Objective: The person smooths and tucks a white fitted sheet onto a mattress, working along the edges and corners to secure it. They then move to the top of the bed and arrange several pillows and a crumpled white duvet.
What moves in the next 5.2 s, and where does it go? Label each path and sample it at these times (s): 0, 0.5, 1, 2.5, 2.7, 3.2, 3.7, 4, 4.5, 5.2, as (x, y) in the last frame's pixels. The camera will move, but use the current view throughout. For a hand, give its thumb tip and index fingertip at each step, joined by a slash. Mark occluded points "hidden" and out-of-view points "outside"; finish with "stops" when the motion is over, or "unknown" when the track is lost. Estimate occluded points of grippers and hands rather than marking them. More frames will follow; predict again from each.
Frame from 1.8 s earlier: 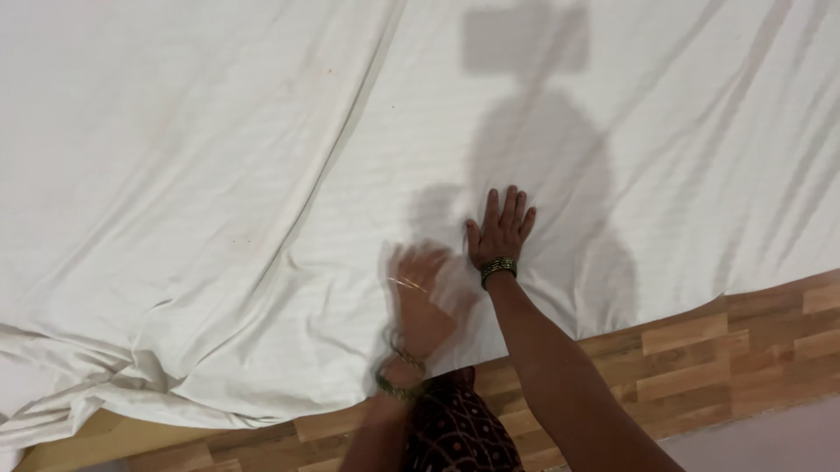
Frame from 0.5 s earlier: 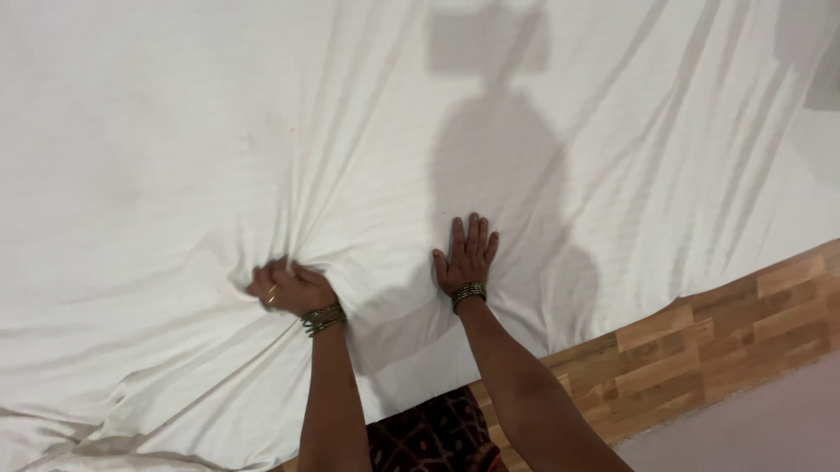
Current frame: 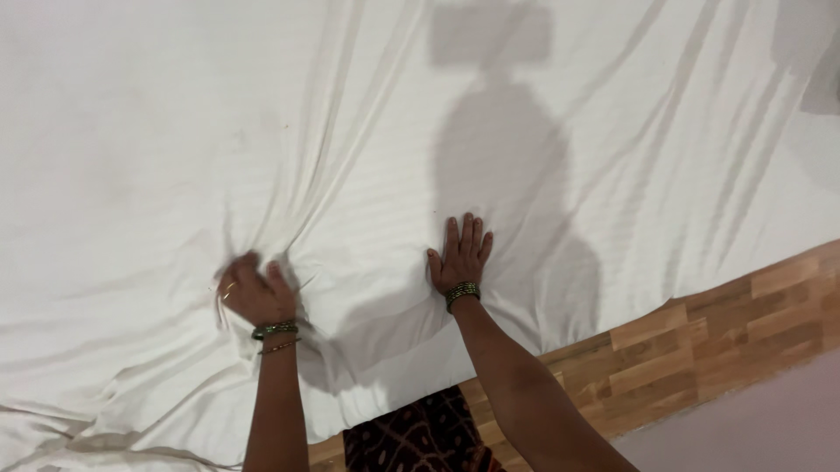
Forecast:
white bed sheet: (374, 190) (372, 187) (377, 183) (367, 190) (354, 192) (327, 213) (319, 231) (338, 232) (365, 253) (391, 262)
left hand: (270, 256)/(254, 256) (245, 260)/(232, 252) (257, 274)/(229, 261) (283, 267)/(254, 256) (300, 257)/(279, 249) (268, 261)/(257, 250) (286, 338)/(269, 327) (263, 349)/(260, 339) (361, 408)/(348, 392) (386, 426)/(380, 413)
right hand: (431, 249)/(454, 219) (435, 251)/(455, 221) (410, 277)/(435, 234) (335, 312)/(350, 301) (353, 295)/(364, 289) (355, 288)/(365, 280) (350, 301)/(366, 287) (323, 363)/(322, 361) (387, 401)/(395, 387) (420, 404)/(425, 397)

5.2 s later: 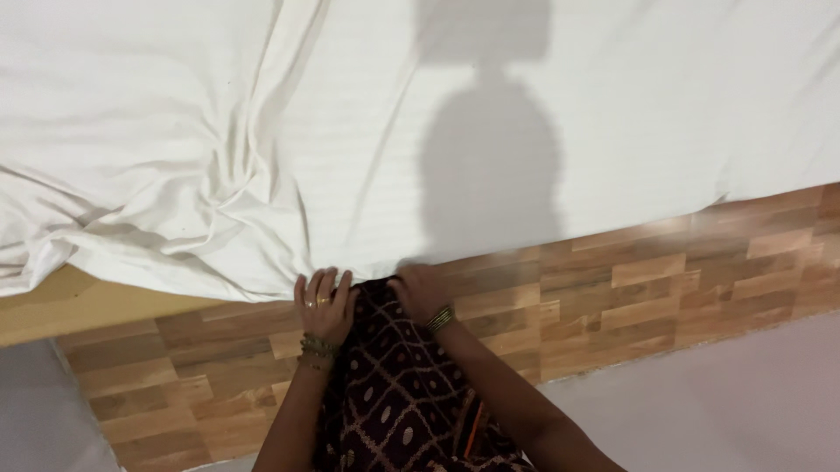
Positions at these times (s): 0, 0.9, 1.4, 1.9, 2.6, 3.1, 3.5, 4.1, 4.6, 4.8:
white bed sheet: (387, 125) (400, 144) (402, 140) (403, 130) (400, 130) (401, 129) (408, 127) (405, 128) stops
left hand: (349, 289)/(345, 274) (395, 303)/(405, 277) (404, 292)/(398, 252) (405, 275)/(400, 273) (407, 274)/(401, 262) (401, 276)/(399, 263) (402, 282)/(397, 256) (403, 280)/(402, 267) (383, 291)/(376, 254) (378, 294)/(374, 261)
right hand: (388, 281)/(394, 277) (424, 276)/(419, 257) (426, 270)/(426, 243) (412, 268)/(420, 245) (427, 265)/(425, 240) (413, 274)/(412, 247) (403, 278)/(409, 253) (411, 285)/(415, 257) (395, 283)/(389, 248) (385, 283)/(384, 252)

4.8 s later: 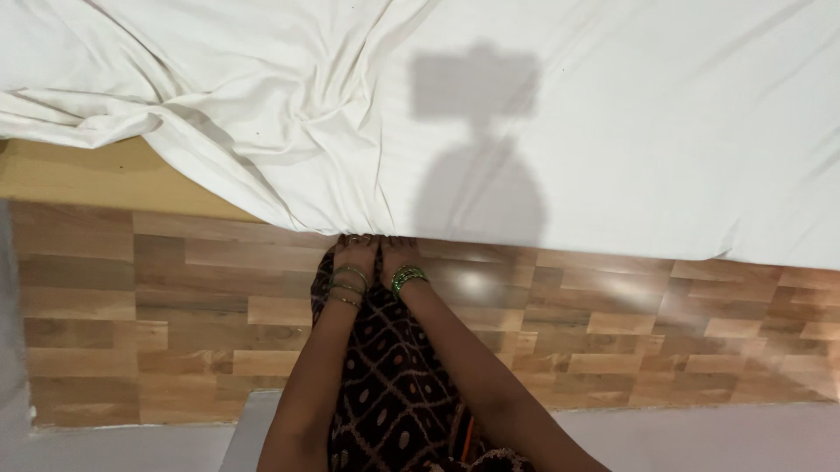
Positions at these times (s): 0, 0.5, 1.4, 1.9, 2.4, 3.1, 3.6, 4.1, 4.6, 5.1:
white bed sheet: (440, 111) (438, 115) (437, 107) (439, 104) (438, 105) (447, 106) (453, 100) (447, 107) (442, 116) (434, 114)
left hand: (370, 274)/(374, 239) (378, 268)/(372, 263) (378, 253)/(376, 247) (316, 145)/(279, 131) (272, 161)/(268, 172) (316, 117)/(300, 107) (270, 116)/(268, 104) (230, 184)/(224, 187) (263, 278)/(265, 260) (300, 249)/(303, 241)
right hand: (379, 265)/(386, 233) (375, 274)/(386, 240) (388, 262)/(383, 245) (340, 208)/(351, 196) (346, 222)/(349, 215) (407, 187)/(420, 158) (408, 190)/(421, 161) (411, 190)/(422, 162) (405, 186)/(416, 158) (395, 232)/(398, 204)

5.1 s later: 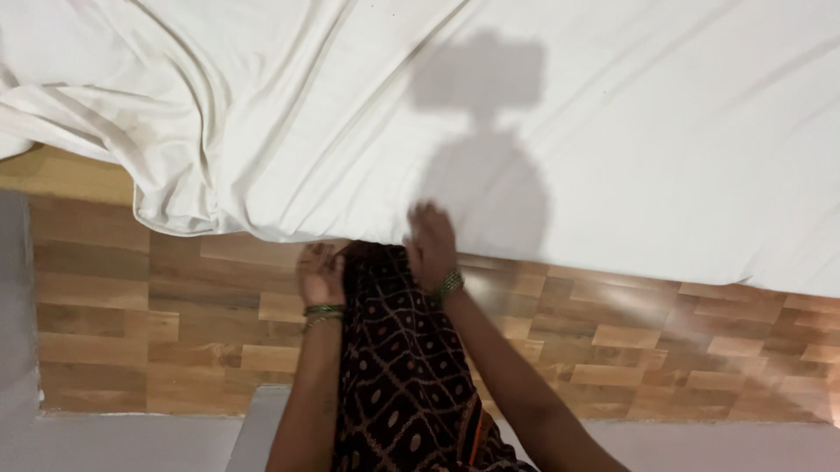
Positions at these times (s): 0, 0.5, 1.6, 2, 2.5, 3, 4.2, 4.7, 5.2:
white bed sheet: (453, 118) (446, 126) (462, 104) (455, 108) (451, 104) (448, 99) (443, 101) (410, 110) (411, 101)
left hand: (310, 248)/(312, 240) (333, 236)/(332, 235) (383, 270)/(381, 255) (385, 262)/(383, 253) (376, 278)/(375, 235) (368, 265)/(366, 234) (372, 229)/(364, 221) (349, 261)/(356, 234) (325, 257)/(334, 227)
right hand: (408, 236)/(413, 208) (399, 267)/(404, 241) (387, 269)/(405, 247) (392, 278)/(403, 244) (390, 271)/(393, 231) (373, 265)/(378, 235) (376, 242)/(385, 234) (363, 248)/(372, 233) (335, 254)/(345, 227)

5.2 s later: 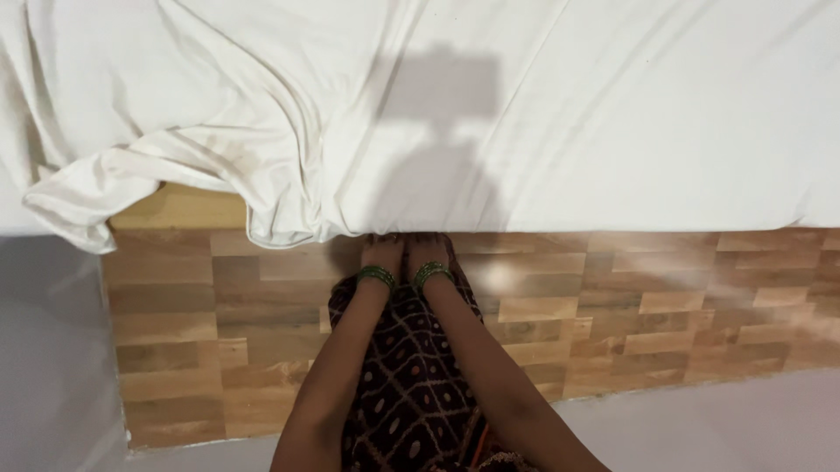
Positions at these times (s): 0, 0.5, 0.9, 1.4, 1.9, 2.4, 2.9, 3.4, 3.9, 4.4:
white bed sheet: (459, 108) (461, 107) (467, 108) (455, 102) (453, 102) (449, 105) (451, 104) (449, 96) (435, 96) (437, 89)
left hand: (395, 264)/(398, 235) (398, 247)/(392, 242) (401, 237)/(393, 232) (396, 247)/(399, 236) (379, 269)/(382, 237) (390, 265)/(385, 257) (388, 248)/(386, 253) (382, 262)/(381, 241) (364, 253)/(362, 234) (366, 250)/(363, 238)
right hand: (405, 260)/(409, 234) (406, 254)/(416, 234) (406, 252)/(414, 235) (412, 252)/(414, 236) (391, 266)/(391, 234) (390, 274)/(397, 239) (393, 269)/(398, 241) (392, 271)/(389, 241) (372, 263)/(370, 231) (373, 272)/(379, 250)

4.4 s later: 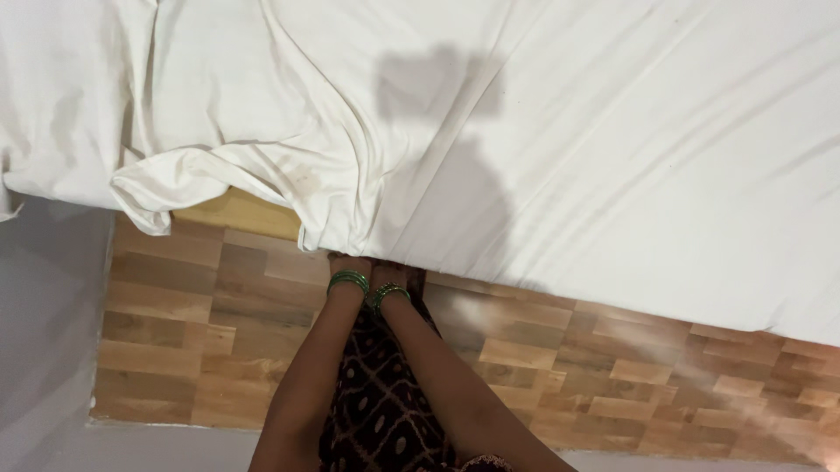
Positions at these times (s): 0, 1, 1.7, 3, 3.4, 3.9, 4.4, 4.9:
white bed sheet: (472, 131) (469, 148) (455, 160) (473, 167) (467, 165) (462, 176) (466, 168) (464, 177)
left hand: (366, 263)/(365, 251) (376, 258)/(374, 246) (343, 282)/(347, 264) (371, 273)/(358, 262) (364, 299)/(368, 279) (312, 230)/(297, 230) (257, 295)/(246, 293) (249, 300)/(238, 301)
right hand: (368, 287)/(378, 267) (376, 286)/(385, 259) (350, 295)/(358, 258) (371, 290)/(377, 269) (384, 292)/(381, 274) (348, 280)/(358, 260) (329, 304)/(319, 292) (371, 302)/(376, 281)

